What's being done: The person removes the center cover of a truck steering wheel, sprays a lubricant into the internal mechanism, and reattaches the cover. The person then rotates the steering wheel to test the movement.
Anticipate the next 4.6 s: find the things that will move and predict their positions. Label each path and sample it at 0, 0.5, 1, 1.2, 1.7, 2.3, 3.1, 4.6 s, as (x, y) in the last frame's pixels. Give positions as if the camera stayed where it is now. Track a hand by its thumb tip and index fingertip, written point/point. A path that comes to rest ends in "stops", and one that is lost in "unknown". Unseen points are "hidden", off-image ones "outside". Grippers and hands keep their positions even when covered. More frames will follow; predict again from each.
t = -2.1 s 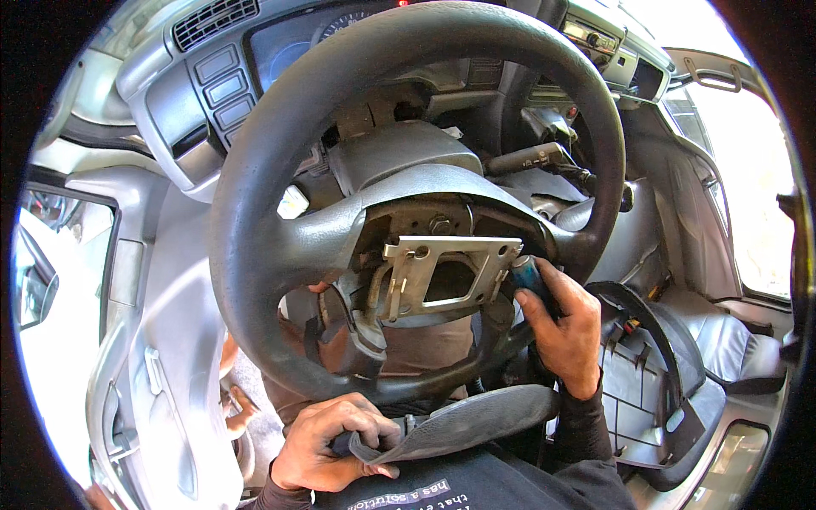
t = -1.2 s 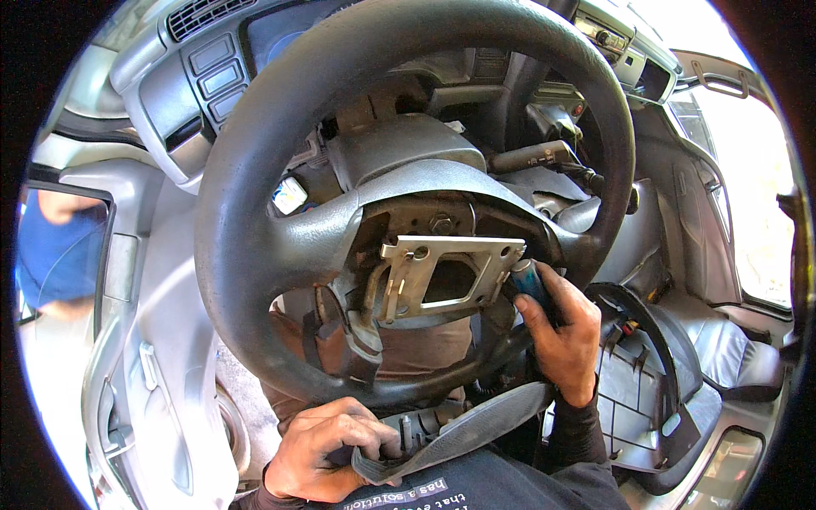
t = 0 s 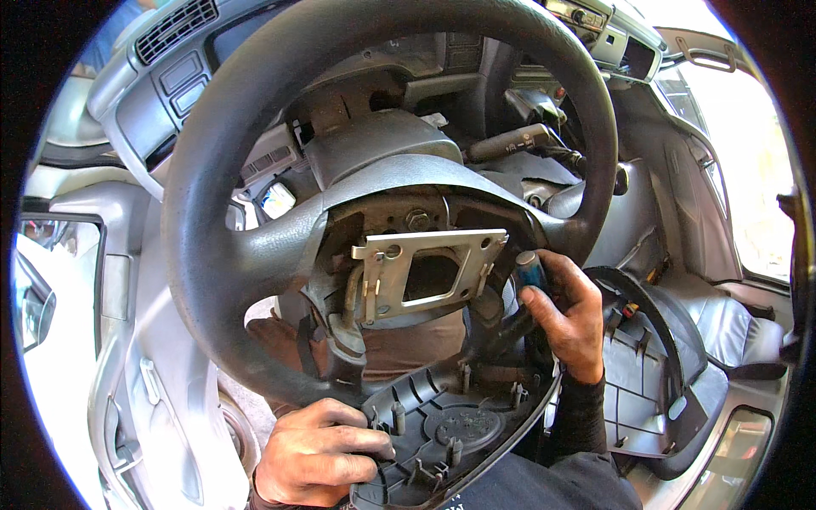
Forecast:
dark gray steering wheel center cover: (456, 431) (471, 419) (481, 413) (479, 415) (476, 404) (474, 402) (473, 401) (460, 410)
blue-handled screwdriver: (530, 274) (545, 294) (588, 335) (580, 330) (570, 325) (571, 320) (576, 316) hidden
left hand: (354, 505)/(369, 468) (372, 508)/(372, 474) (384, 503)/(374, 475) (382, 502)/(371, 475) (380, 488)/(382, 454) (383, 453)/(399, 431) (392, 451)/(408, 428) (399, 461)/(410, 445)
right hand: (520, 293)/(530, 258) (531, 317)/(535, 279) (567, 359)/(555, 345) (555, 357)/(546, 342) (543, 351)/(542, 337) (546, 344)/(547, 329) (551, 343)/(551, 325) (576, 332)/(578, 310)

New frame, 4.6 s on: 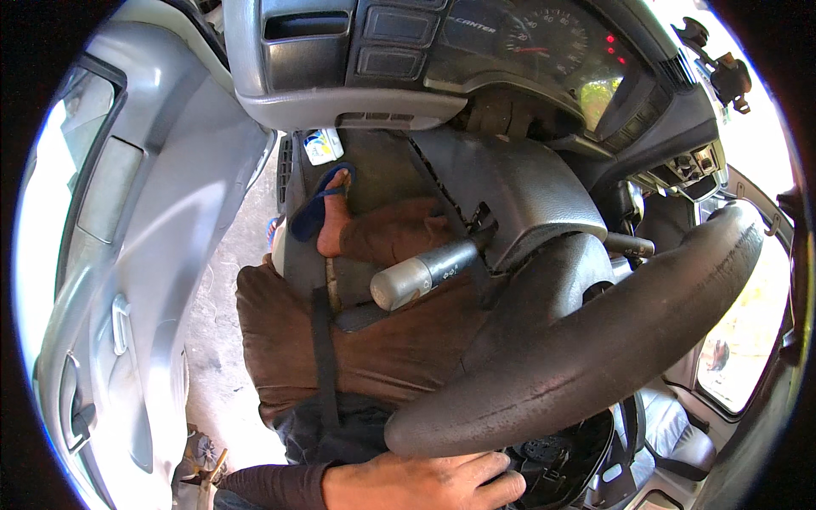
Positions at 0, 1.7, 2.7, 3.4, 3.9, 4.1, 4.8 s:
dark gray steering wheel center cover: (556, 459) (544, 450) (513, 436) (521, 434) (524, 438) (527, 437) (519, 445)
left hand: (485, 497)/(502, 484) (462, 487)/(490, 476) (466, 483)/(484, 451) (471, 489)/(488, 449) (461, 479)/(515, 449) (471, 475)/(519, 449) (459, 479)/(496, 459)
right hand: (576, 393)/(581, 375) (583, 408)/(572, 393) (560, 413)/(566, 395) (563, 414)/(566, 395) (567, 408)/(568, 393) (573, 408)/(572, 393) (575, 418)/(570, 401)

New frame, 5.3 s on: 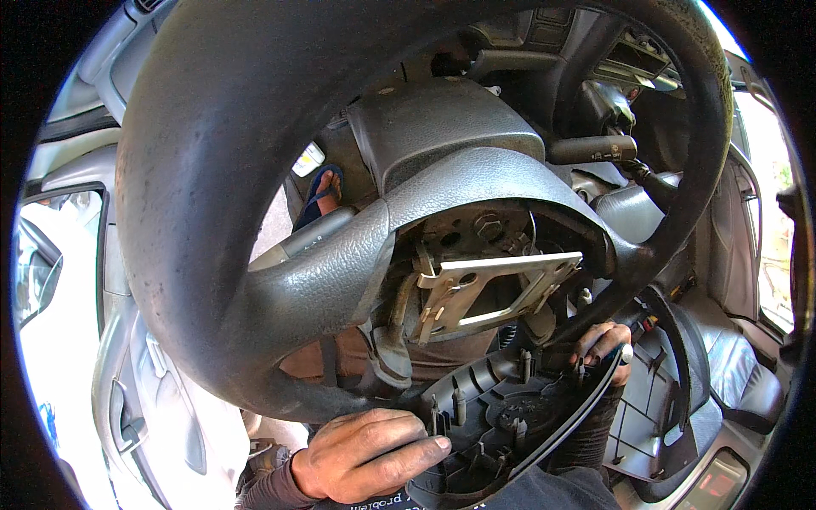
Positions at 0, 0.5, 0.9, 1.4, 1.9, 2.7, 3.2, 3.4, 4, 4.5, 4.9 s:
dark gray steering wheel center cover: (510, 421) (507, 421) (522, 414) (524, 408) (527, 406) (528, 342) (545, 329) (549, 331) (547, 315) (563, 308) (559, 306)
blue-handled screwdriver: (622, 356) (620, 357) (613, 361) (612, 361) (608, 359) (616, 336) (614, 328) (620, 329) (600, 329) (598, 324) (573, 309)
left hand: (410, 460)/(438, 440) (420, 472)/(410, 445) (418, 473)/(416, 455) (411, 466)/(415, 456) (415, 476)/(407, 451) (420, 403)/(336, 337) (424, 384)/(327, 324) (431, 374)/(337, 322) (428, 370)/(316, 310) (428, 371)/(321, 308) (427, 361)/(342, 283)
right hand: (598, 385)/(593, 362) (592, 388)/(589, 365) (591, 391)/(583, 370) (590, 394)/(583, 372) (580, 392)/(579, 368) (572, 339)/(584, 305) (575, 313)/(599, 275) (578, 307)/(608, 274) (565, 314)/(593, 287) (561, 312)/(590, 293) (549, 309)/(573, 290)

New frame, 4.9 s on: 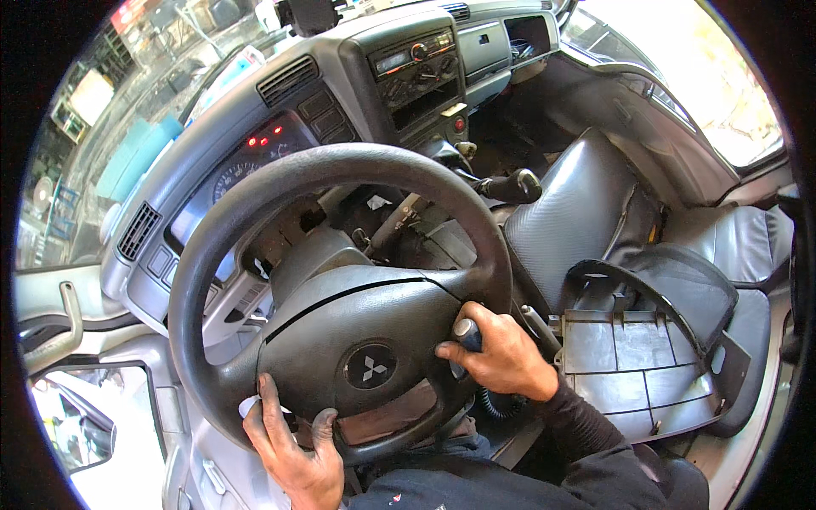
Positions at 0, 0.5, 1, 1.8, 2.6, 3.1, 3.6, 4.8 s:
dark gray steering wheel center cover: (357, 347) (357, 346) (356, 345) (326, 365) stops
blue-handled screwdriver: (467, 337) (458, 330) (451, 312) (446, 348) (524, 323) (518, 332) (514, 334) (522, 340)
left hand: (337, 411)/(262, 374) (324, 413)/(272, 366) (360, 353)/(333, 385) (452, 414)/(419, 433) (524, 317)/(503, 330) (367, 334)/(357, 367) (306, 343)/(309, 375) (511, 295)/(491, 314)
right hand: (439, 348)/(461, 322) (428, 344)/(455, 320) (416, 321)/(447, 308) (422, 366)/(442, 334) (499, 324)/(494, 321) (495, 327)/(497, 334) (487, 330)/(490, 334) (515, 320)/(504, 327)

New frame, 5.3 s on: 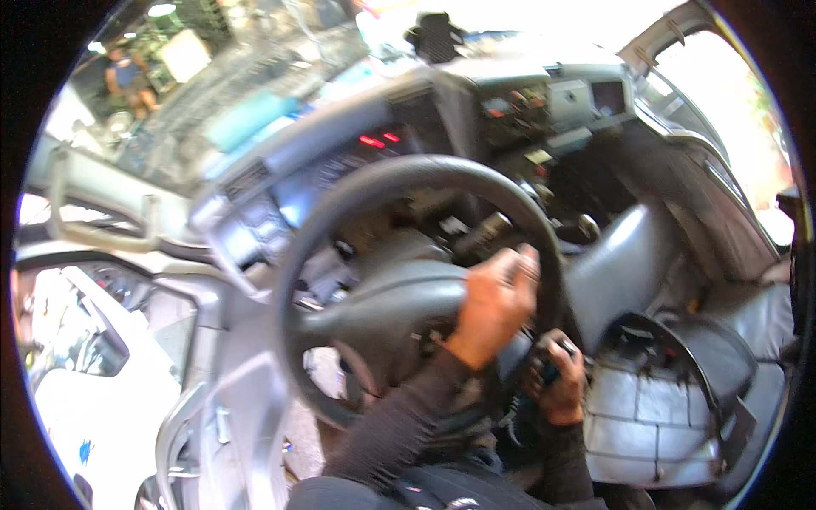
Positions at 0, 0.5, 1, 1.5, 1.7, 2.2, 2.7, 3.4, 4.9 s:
blue-handled screwdriver: (555, 363) (507, 341) (347, 154) (351, 166) (333, 176) (338, 173) (344, 172) (323, 175) (311, 184)
left hand: (530, 253)/(523, 276) (519, 387)/(494, 319) (347, 173)/(331, 170) (356, 185)/(344, 177) (342, 197)/(333, 190) (344, 195)/(326, 189) (346, 199)/(331, 194) (338, 202)/(321, 190) (326, 208)/(316, 206)
right hand: (552, 349)/(546, 358) (560, 300)/(533, 290) (451, 270)/(459, 252) (425, 288)/(434, 263) (383, 327)/(390, 297) (362, 366)/(359, 331) (353, 401)/(331, 381) (371, 429)/(348, 412) (349, 409)/(321, 385)

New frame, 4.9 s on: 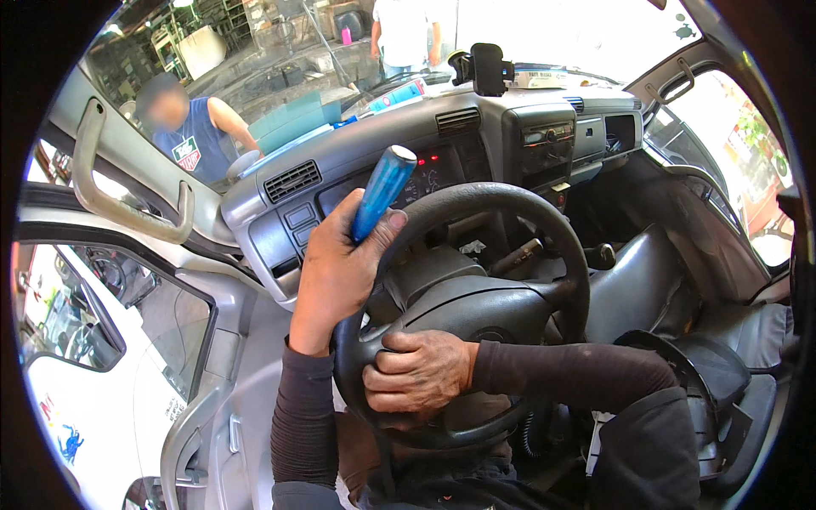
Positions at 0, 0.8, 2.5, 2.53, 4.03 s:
blue-handled screwdriver: (381, 194) (369, 194) (357, 194) (355, 196) (356, 201)
right hand: (395, 417)/(372, 394) (394, 428)/(378, 412) (470, 361)/(481, 322) (471, 360)/(481, 320) (482, 259)/(492, 265)

